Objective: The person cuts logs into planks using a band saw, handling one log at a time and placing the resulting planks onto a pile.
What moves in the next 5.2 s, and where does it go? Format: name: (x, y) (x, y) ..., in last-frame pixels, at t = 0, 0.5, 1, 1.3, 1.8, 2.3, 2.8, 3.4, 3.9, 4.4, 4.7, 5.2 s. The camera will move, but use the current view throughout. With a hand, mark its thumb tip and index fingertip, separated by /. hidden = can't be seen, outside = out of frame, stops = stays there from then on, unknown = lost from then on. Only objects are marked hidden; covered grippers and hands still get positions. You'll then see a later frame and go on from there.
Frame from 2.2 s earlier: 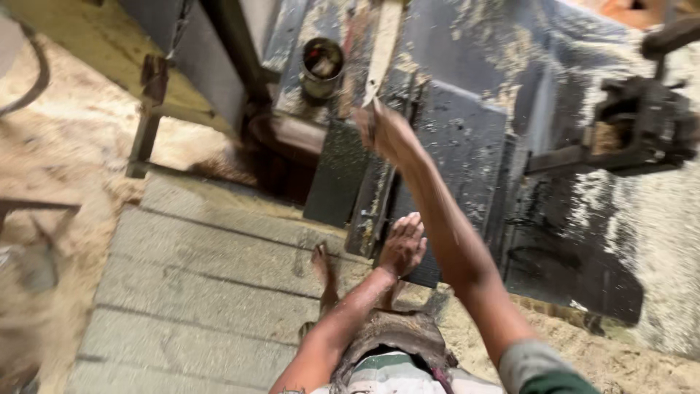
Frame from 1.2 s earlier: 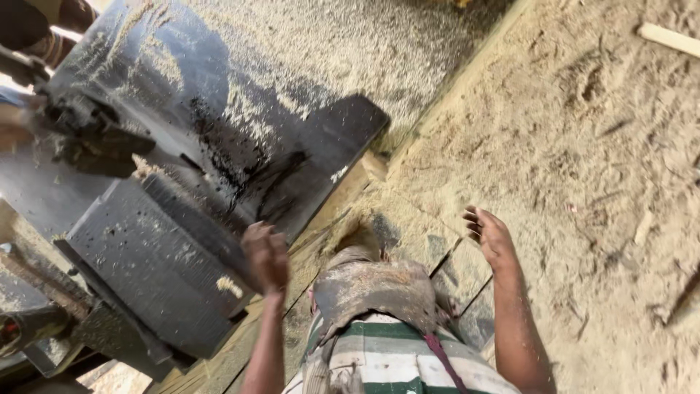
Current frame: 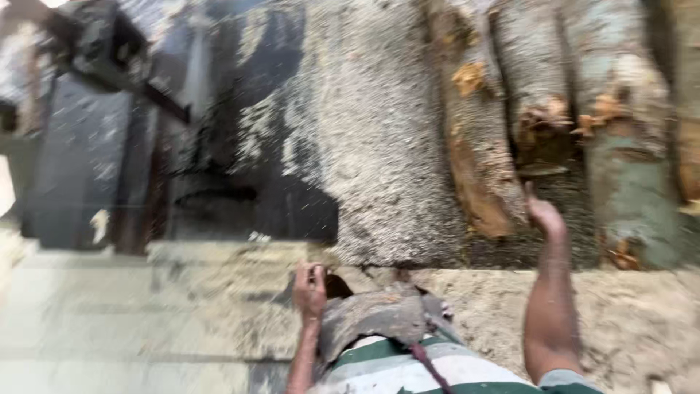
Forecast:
bark-covered log with orange knots: (476, 104) (426, 35) (388, 122) (352, 122) (294, 120) (320, 120) (304, 166) (337, 215) (331, 270) (326, 281) stops
left hand: (318, 267)/(321, 266) (335, 276)/(327, 271) (314, 263)/(314, 254) (350, 239)/(332, 230) (302, 234)/(297, 238) (336, 221)/(342, 224) (288, 275)/(304, 266) (360, 343)/(368, 345) outside outside outside outside
right hand: (538, 185)/(555, 195) (486, 159)/(519, 147) (394, 221)/(413, 196) (360, 229)/(369, 218) (320, 228)/(330, 235) (344, 210)/(355, 212) (306, 274)/(312, 271) (361, 317)/(363, 313) outside outside/(362, 392) outside/(353, 391) outside/(368, 389)

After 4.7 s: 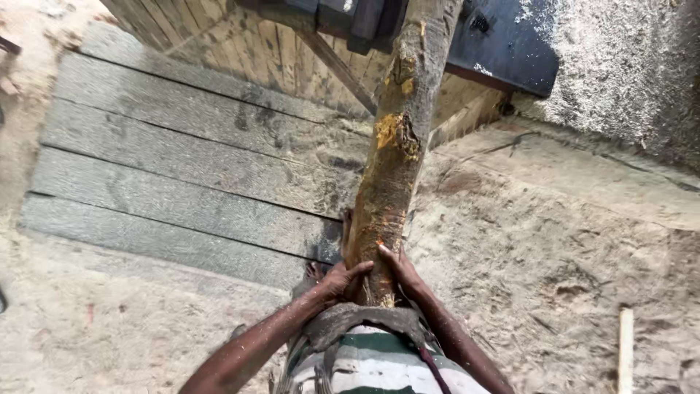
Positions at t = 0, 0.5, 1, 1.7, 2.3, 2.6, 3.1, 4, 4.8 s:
bark-covered log with orange knots: (401, 131) (412, 140) (420, 135) (460, 87) outside outside outside outside outside
left hand: (370, 264)/(369, 265) (374, 270)/(374, 268) (373, 243)/(373, 241) (384, 184)/(383, 184) (401, 74)/(389, 94) (409, 22)/(403, 41) (394, 52)/(383, 62) (353, 228)/(348, 229) (375, 211)/(364, 198)
right hand: (384, 250)/(388, 241) (389, 253)/(399, 244) (388, 226)/(402, 218) (403, 167)/(406, 156) (419, 60)/(426, 58) outside/(424, 3) outside (483, 135)/(504, 118) (515, 165)/(517, 163)

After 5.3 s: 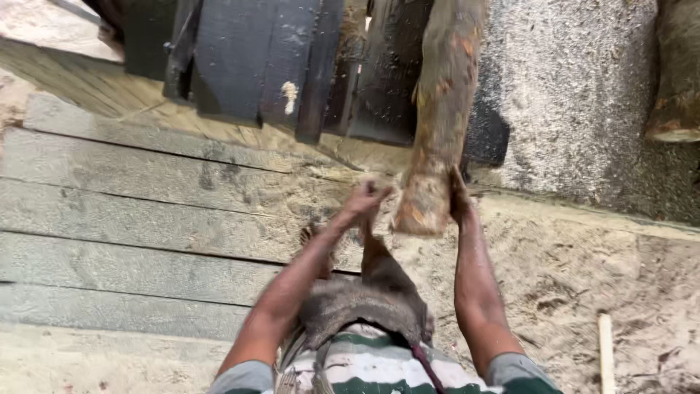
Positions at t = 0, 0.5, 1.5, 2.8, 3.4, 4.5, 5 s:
bark-covered log with orange knots: (446, 93) (399, 146) (380, 158) (393, 116) (393, 71) hidden hidden
narrow dark fence spacer bar: (320, 68) (320, 68) (320, 68) (320, 68) (320, 68) (320, 68) (340, 114)
left hand: (394, 190)/(377, 181) (347, 261)/(340, 249) (358, 324)/(326, 288) (373, 245)/(342, 211) (350, 124)/(349, 112) (305, 189)/(291, 195) (324, 210)/(295, 208)
right hand: (463, 165)/(464, 170) (404, 202)/(409, 195) (381, 199)/(398, 188) (395, 168)/(414, 158) (416, 67)/(429, 63) unknown

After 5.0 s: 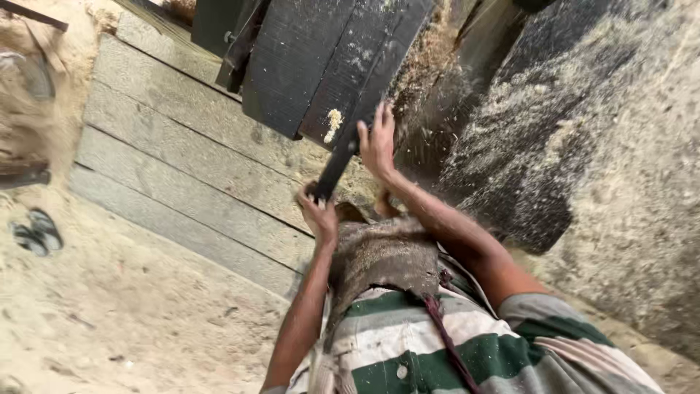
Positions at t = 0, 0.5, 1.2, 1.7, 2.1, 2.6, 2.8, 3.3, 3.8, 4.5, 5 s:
bark-covered log with orange knots: hidden hidden (464, 175) (401, 212) (383, 187) (395, 174) (394, 161) (403, 126) (402, 136) (381, 111) (456, 74)
narrow dark fence spacer bar: (372, 93) (344, 134) stops
left hand: (338, 188)/(309, 179) (321, 236)/(308, 227) (347, 242)/(342, 246) (310, 282)/(337, 299) (308, 279)/(335, 279) (307, 271)/(326, 287) (312, 263)/(340, 270) (326, 265)/(323, 230) (315, 231)/(328, 212) (334, 127)/(342, 116) (310, 136)/(303, 119)
right hand: (367, 123)/(387, 106) (354, 184)/(365, 155) (404, 235)/(466, 234) (416, 220)/(426, 210) (390, 200)/(406, 191) (404, 193)/(412, 183) (401, 183)/(418, 178) (350, 223)/(400, 210) (371, 163)/(414, 161) (425, 242)/(464, 230) (431, 241)/(470, 230)

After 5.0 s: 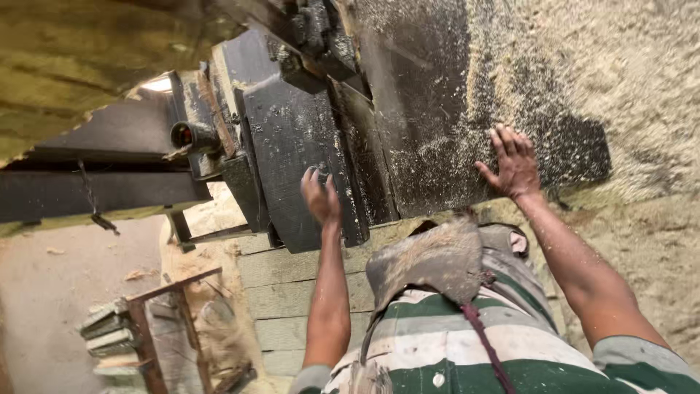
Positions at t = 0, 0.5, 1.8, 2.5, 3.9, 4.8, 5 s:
bark-covered log with orange knots: (363, 50) outside outside outside (453, 173) (426, 92) (430, 91)
narrow dark fence spacer bar: (345, 170) (344, 151) (392, 140) stops
left hand: (327, 174)/(315, 168) (344, 227)/(339, 241) (410, 286)/(404, 286) (415, 285)/(410, 292) (500, 290)/(493, 297) (450, 166)/(422, 142) (448, 136)/(420, 124)
right hand: (477, 166)/(496, 129) (455, 162)/(468, 132) (486, 175)/(481, 173) (516, 158)/(546, 121) (485, 248)/(490, 216) (438, 120)/(444, 93) (450, 121)/(452, 95)

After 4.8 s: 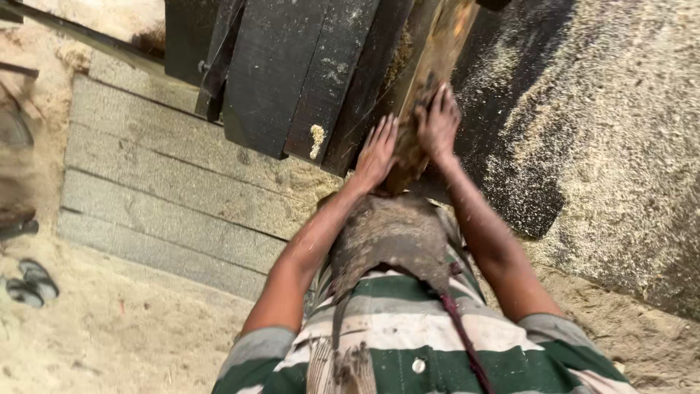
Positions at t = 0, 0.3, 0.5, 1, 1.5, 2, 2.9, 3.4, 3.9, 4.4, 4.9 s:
bark-covered log with orange knots: (434, 71) (437, 71) (449, 64) outside outside (384, 65) (261, 226) (280, 155) (296, 77) outside hidden
left hand: (399, 157)/(393, 118) (417, 127)/(403, 96) (413, 132)/(398, 107) (308, 223)/(302, 223) (281, 196)/(271, 198) (273, 225)/(277, 220) (227, 338)/(238, 334) (240, 255)/(255, 254) (221, 206)/(239, 189) (202, 111)/(214, 89) (274, 187)/(279, 165)
right hand: (421, 105)/(446, 83) (429, 115)/(450, 92) (440, 108)/(464, 85) (460, 7)/outside (457, 195)/(502, 203) (349, 190)/(380, 185) (244, 310)/(264, 282) (259, 221)/(278, 197) (263, 136)/(291, 106) (310, 185)/(313, 167) (323, 279)/(325, 277)

